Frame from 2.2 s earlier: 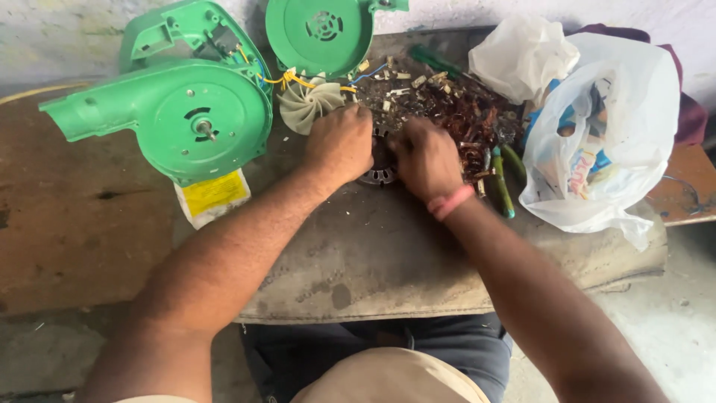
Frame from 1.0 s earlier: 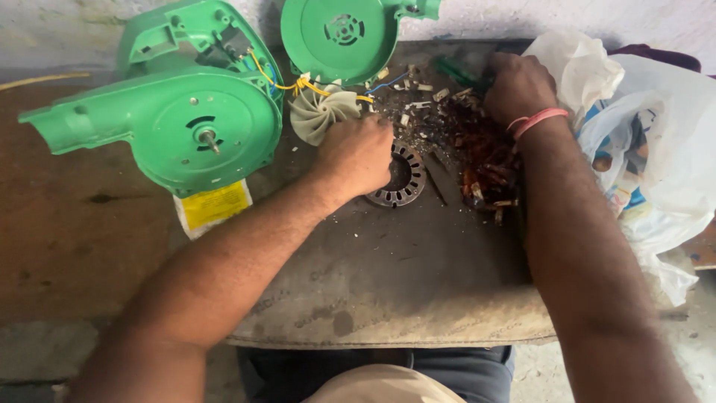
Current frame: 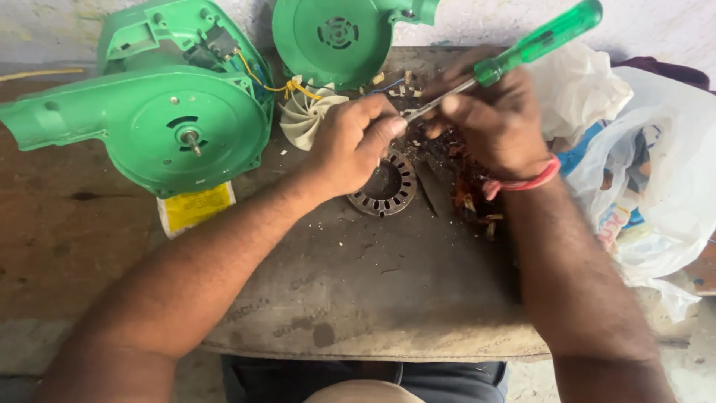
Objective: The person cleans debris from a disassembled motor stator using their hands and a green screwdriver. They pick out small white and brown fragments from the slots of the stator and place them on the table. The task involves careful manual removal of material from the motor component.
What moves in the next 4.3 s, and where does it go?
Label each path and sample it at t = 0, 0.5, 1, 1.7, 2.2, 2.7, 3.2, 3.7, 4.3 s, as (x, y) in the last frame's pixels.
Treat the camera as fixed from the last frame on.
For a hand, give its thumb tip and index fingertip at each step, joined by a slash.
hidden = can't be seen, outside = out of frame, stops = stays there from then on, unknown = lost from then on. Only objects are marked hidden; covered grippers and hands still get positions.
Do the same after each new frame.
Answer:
green-handled screwdriver: (494, 69) (497, 78) (465, 106) (454, 111) (456, 111) (450, 114) (444, 116) (453, 121) (452, 124)
left hand: (398, 124)/(395, 130) (378, 136)/(366, 119) (375, 162)/(357, 144) stops
right hand: (447, 97)/(448, 80) (428, 115)/(435, 99) (414, 143)/(418, 137) (411, 151)/(414, 144) (409, 149)/(413, 140) (409, 151)/(412, 145) (405, 155)/(409, 146) (407, 146)/(410, 140) (404, 149)/(406, 144)

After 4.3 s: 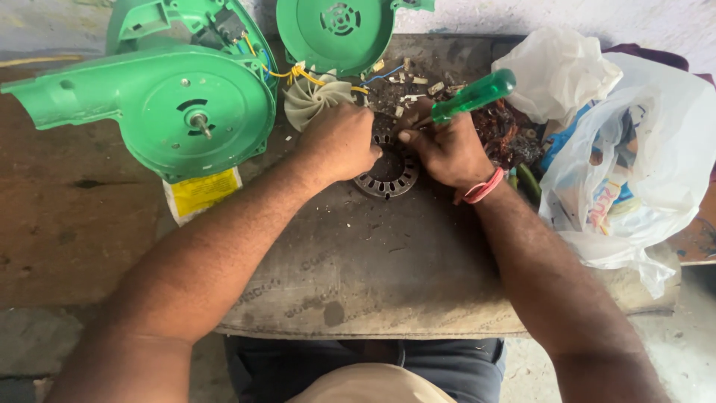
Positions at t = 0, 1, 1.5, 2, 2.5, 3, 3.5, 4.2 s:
round slotted metal stator: (386, 166) (386, 167) (386, 168) (393, 165) (382, 135) stops
green-handled screwdriver: (447, 110) (449, 113) (452, 108) (500, 97) (439, 215) (446, 199) (450, 197) (512, 117)
left hand: (372, 153)/(356, 137) (372, 156)/(356, 137) (372, 157)/(357, 138) (385, 145)/(373, 126) (390, 118)/(378, 93) (394, 106)/(378, 96) (397, 109)/(383, 98) (390, 127)/(387, 94)
right hand: (401, 136)/(403, 131) (400, 137)/(403, 131) (403, 136)/(405, 131) (431, 112)/(435, 107) (408, 169)/(412, 159) (411, 160)/(419, 158) (412, 160)/(423, 160) (521, 139)/(534, 125)

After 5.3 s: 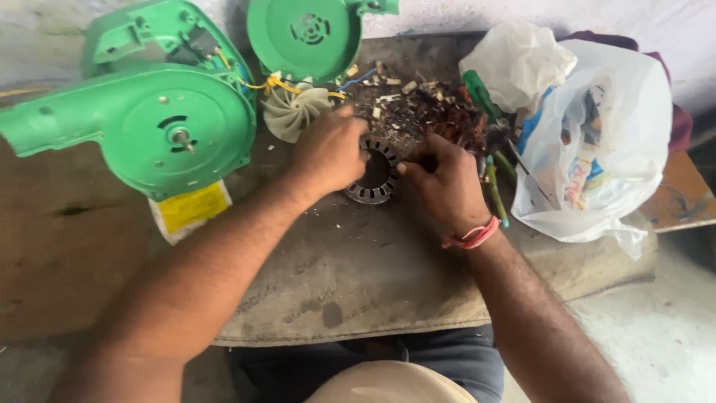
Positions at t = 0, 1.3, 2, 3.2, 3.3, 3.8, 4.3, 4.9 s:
right hand: (401, 165)/(412, 158) (386, 152)/(401, 149) (383, 152)/(393, 145) (391, 161)/(401, 152) (380, 140)/(390, 133) (379, 139)/(389, 133) (380, 138)/(390, 133) (382, 146)/(392, 140)

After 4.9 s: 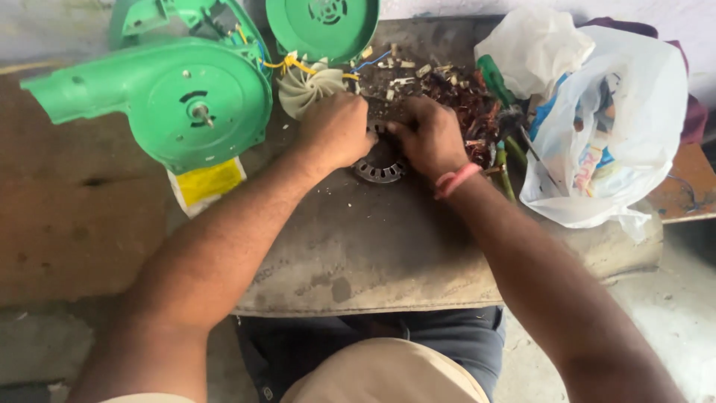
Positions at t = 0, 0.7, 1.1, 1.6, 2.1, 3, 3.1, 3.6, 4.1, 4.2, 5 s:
right hand: (395, 129)/(404, 123) (400, 148)/(416, 141) (403, 152)/(417, 146) (407, 152)/(421, 147) (407, 153)/(417, 142) (401, 140)/(419, 137) (402, 147)/(417, 142) (400, 149)/(415, 143) (401, 148)/(415, 142) (393, 126)/(409, 121) (431, 106)/(444, 109)

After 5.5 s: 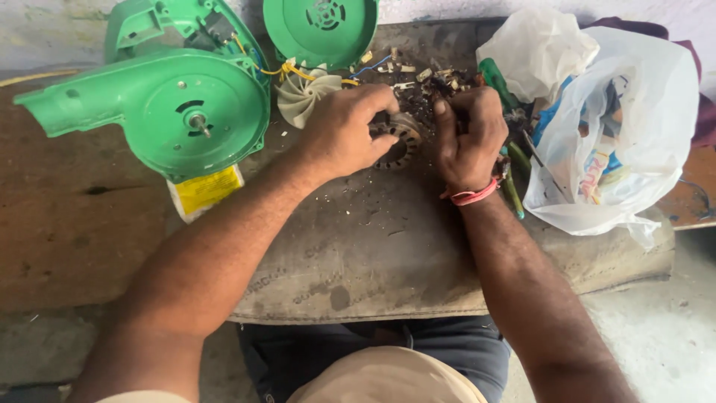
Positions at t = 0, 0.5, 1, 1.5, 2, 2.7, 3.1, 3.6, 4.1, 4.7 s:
round slotted metal stator: (393, 142) (398, 149) (385, 161) (369, 159) (378, 155) (378, 161) stops
left hand: (396, 140)/(391, 109) (387, 158)/(400, 133) (390, 128)/(388, 149) (366, 145)/(367, 112) (387, 136)/(383, 113) (367, 140)/(369, 127) stops
right hand: (444, 101)/(456, 107) (440, 104)/(453, 111) (433, 108)/(451, 113) (430, 108)/(446, 114) (428, 108)/(443, 110) (395, 147)/(406, 136) (402, 154)/(416, 148) (400, 148)/(414, 143) (398, 152)/(411, 147) (402, 159)/(414, 151)

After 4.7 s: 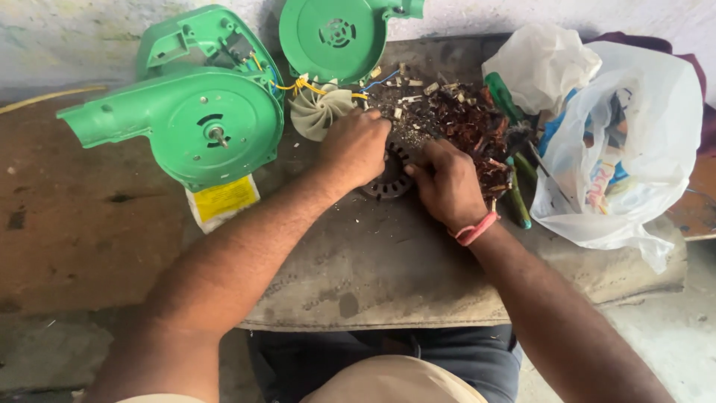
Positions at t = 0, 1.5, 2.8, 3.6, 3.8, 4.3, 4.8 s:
right hand: (408, 166)/(420, 159) (404, 175)/(416, 169) (404, 162)/(417, 159) (394, 142)/(405, 137) (399, 163)/(409, 161) stops

